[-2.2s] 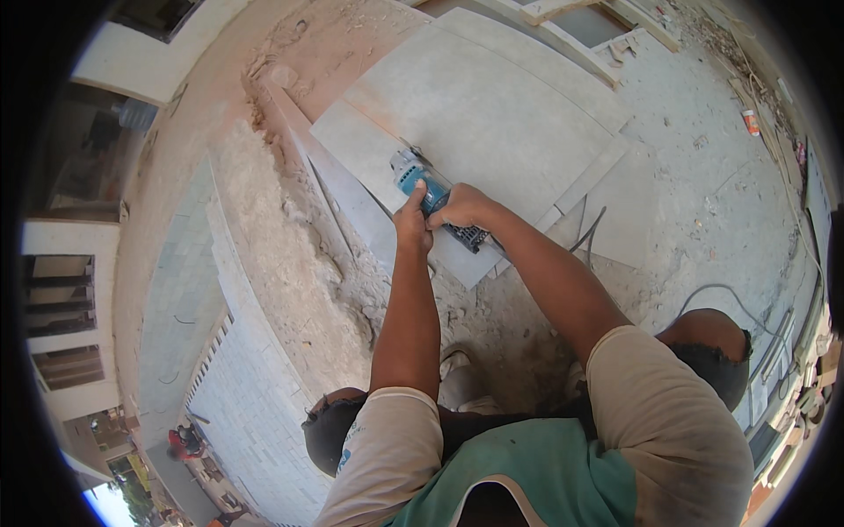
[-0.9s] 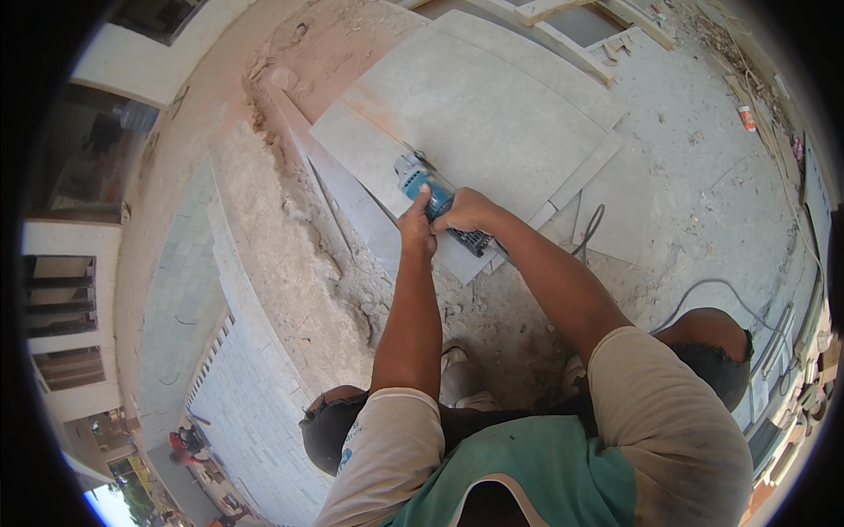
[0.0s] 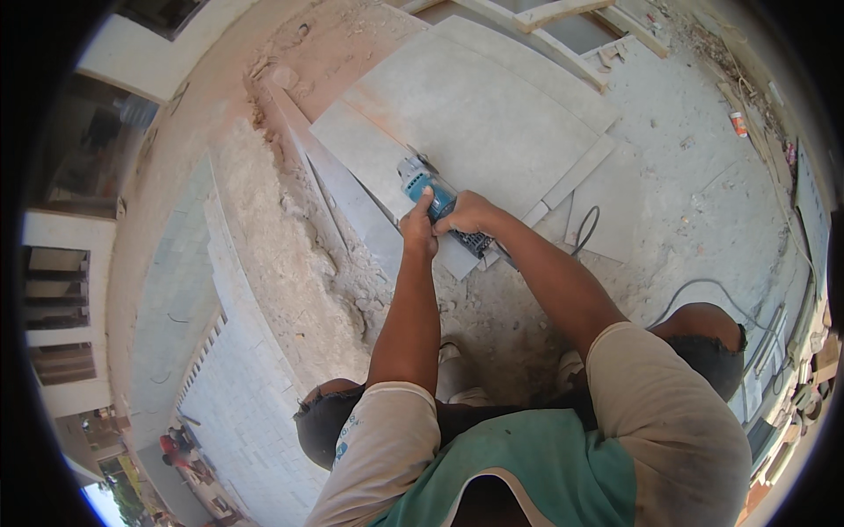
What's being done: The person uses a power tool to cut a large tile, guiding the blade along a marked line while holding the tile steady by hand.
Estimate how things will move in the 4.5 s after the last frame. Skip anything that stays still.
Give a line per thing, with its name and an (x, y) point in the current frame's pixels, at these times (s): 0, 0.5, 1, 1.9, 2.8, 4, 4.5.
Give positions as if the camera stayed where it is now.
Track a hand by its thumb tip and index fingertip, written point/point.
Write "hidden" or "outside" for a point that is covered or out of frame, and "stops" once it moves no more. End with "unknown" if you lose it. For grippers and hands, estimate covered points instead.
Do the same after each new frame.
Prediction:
teal corded angle grinder: (438, 199) (442, 201) (442, 205) (447, 210) (454, 215) (500, 194) (486, 214)
left hand: (428, 190)/(433, 193) (432, 192)/(436, 195) (433, 194)/(439, 199) (438, 199)/(445, 204) (443, 203)/(447, 207) (468, 253)/(441, 259) (462, 256)/(434, 260)
right hand: (441, 233)/(458, 223) (442, 238)/(463, 225) (444, 241)/(464, 228) (450, 247)/(470, 233) (457, 250)/(471, 239) (498, 230)/(509, 221) (485, 250)/(495, 235)

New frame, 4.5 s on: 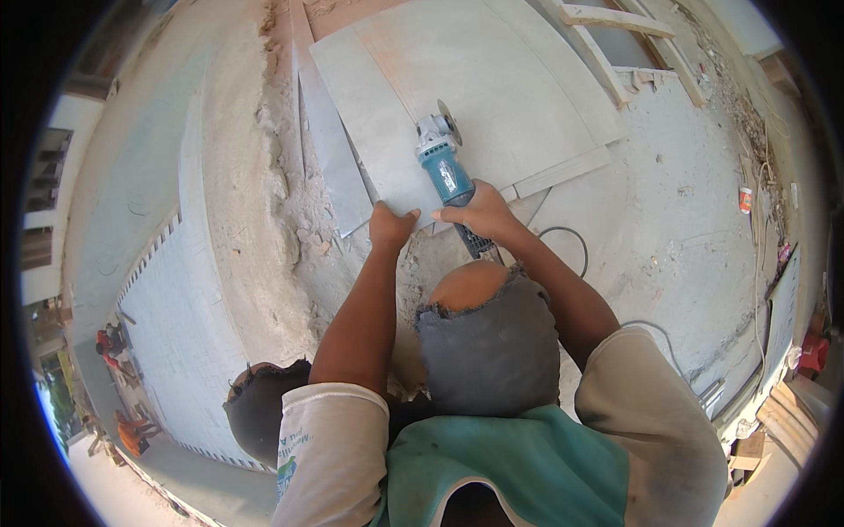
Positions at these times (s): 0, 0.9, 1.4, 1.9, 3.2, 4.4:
teal corded angle grinder: (451, 180) (419, 177) (416, 176) (418, 175) (420, 179) (423, 184)
left hand: (416, 215)/(387, 211) (418, 208)/(390, 168) (417, 209)/(389, 166) (418, 211)/(390, 167) (416, 205)/(377, 173) (415, 207)/(378, 175)
right hand: (437, 216)/(454, 204) (409, 216)/(431, 204) (407, 212)/(429, 202) (408, 211)/(431, 203) (409, 215)/(437, 206) (415, 222)/(438, 216)

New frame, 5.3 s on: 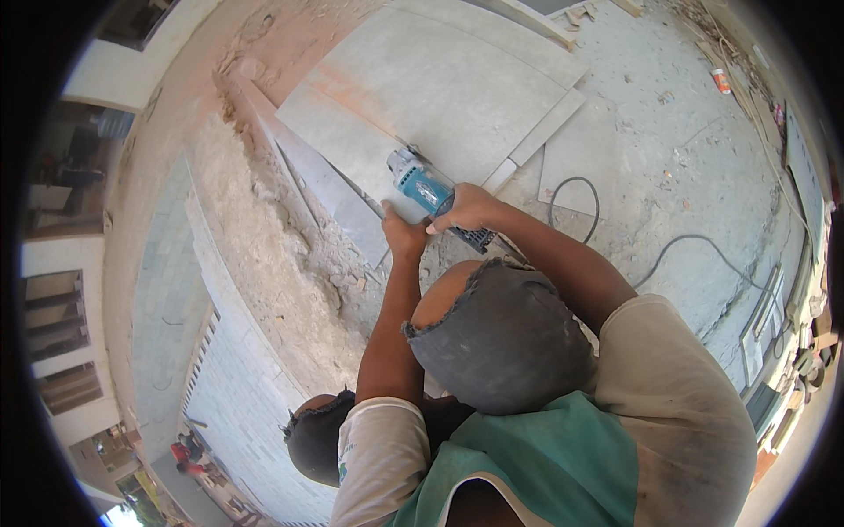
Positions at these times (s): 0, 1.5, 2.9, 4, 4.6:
teal corded angle grinder: (430, 192) (440, 203) (449, 210) (456, 214) (458, 217)
right hand: (434, 232)/(457, 215) (446, 241)/(461, 226) (454, 251)/(468, 231) (462, 254)/(478, 234) (466, 255)/(478, 237)

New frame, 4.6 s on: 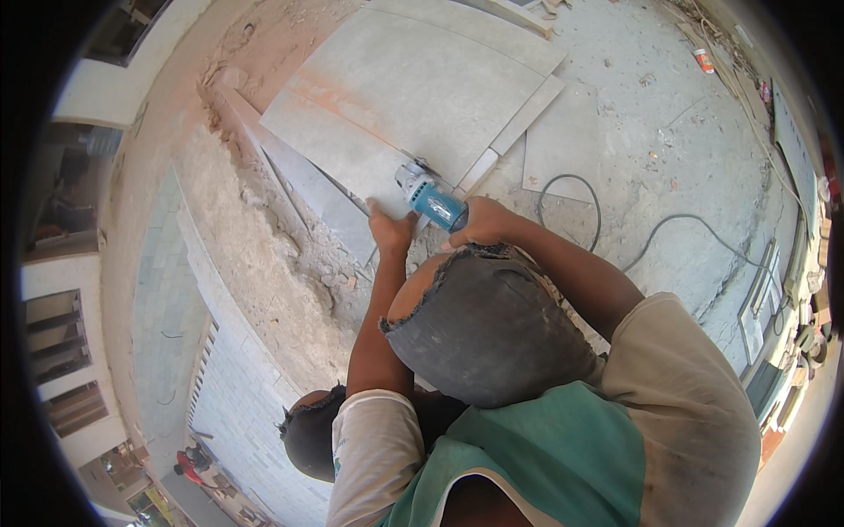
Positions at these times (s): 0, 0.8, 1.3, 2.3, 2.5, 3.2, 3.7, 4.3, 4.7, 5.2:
teal corded angle grinder: (443, 209) (447, 212) (449, 213) (453, 217) (455, 218) (457, 219) (459, 221) (462, 223) (465, 224) (471, 224)
right hand: (453, 247)/(465, 229) (456, 251)/(467, 231) (458, 251)/(470, 234) (463, 252)/(477, 230) (463, 253)/(478, 230) (465, 252)/(480, 231) (466, 254)/(484, 232) (467, 257)/(486, 233) (467, 258)/(487, 234) (474, 259)/(491, 240)

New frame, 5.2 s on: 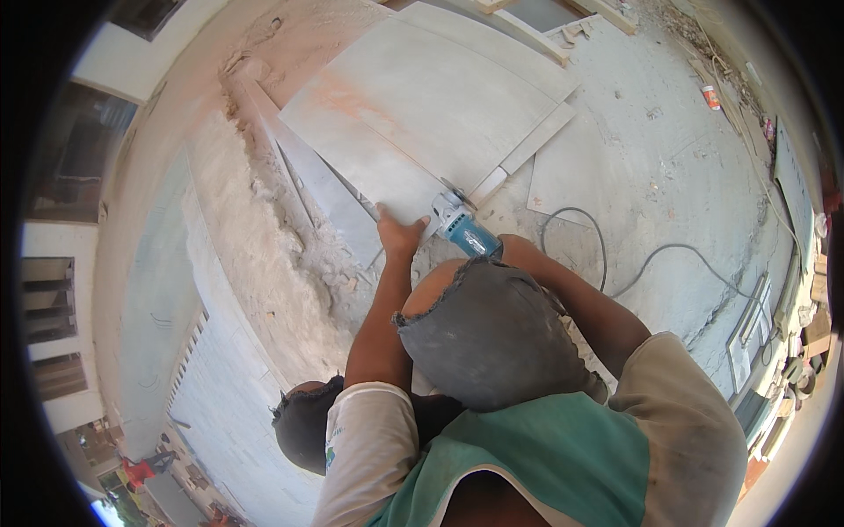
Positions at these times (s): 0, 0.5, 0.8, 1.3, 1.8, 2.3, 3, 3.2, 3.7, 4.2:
teal corded angle grinder: (476, 238) (489, 179) (469, 120) (357, 68) (311, 99) stops
left hand: (428, 220)/(379, 205) (434, 219)/(373, 210) (332, 180)/(294, 173) (329, 169)/(302, 164) (362, 179)/(329, 161) stops
right hand: (477, 272)/(494, 256) (487, 216)/(495, 204) (466, 150)/(476, 144) (351, 88)/(367, 87) (308, 121)/(324, 115) (302, 124)/(324, 116) (302, 122)/(326, 112) stops

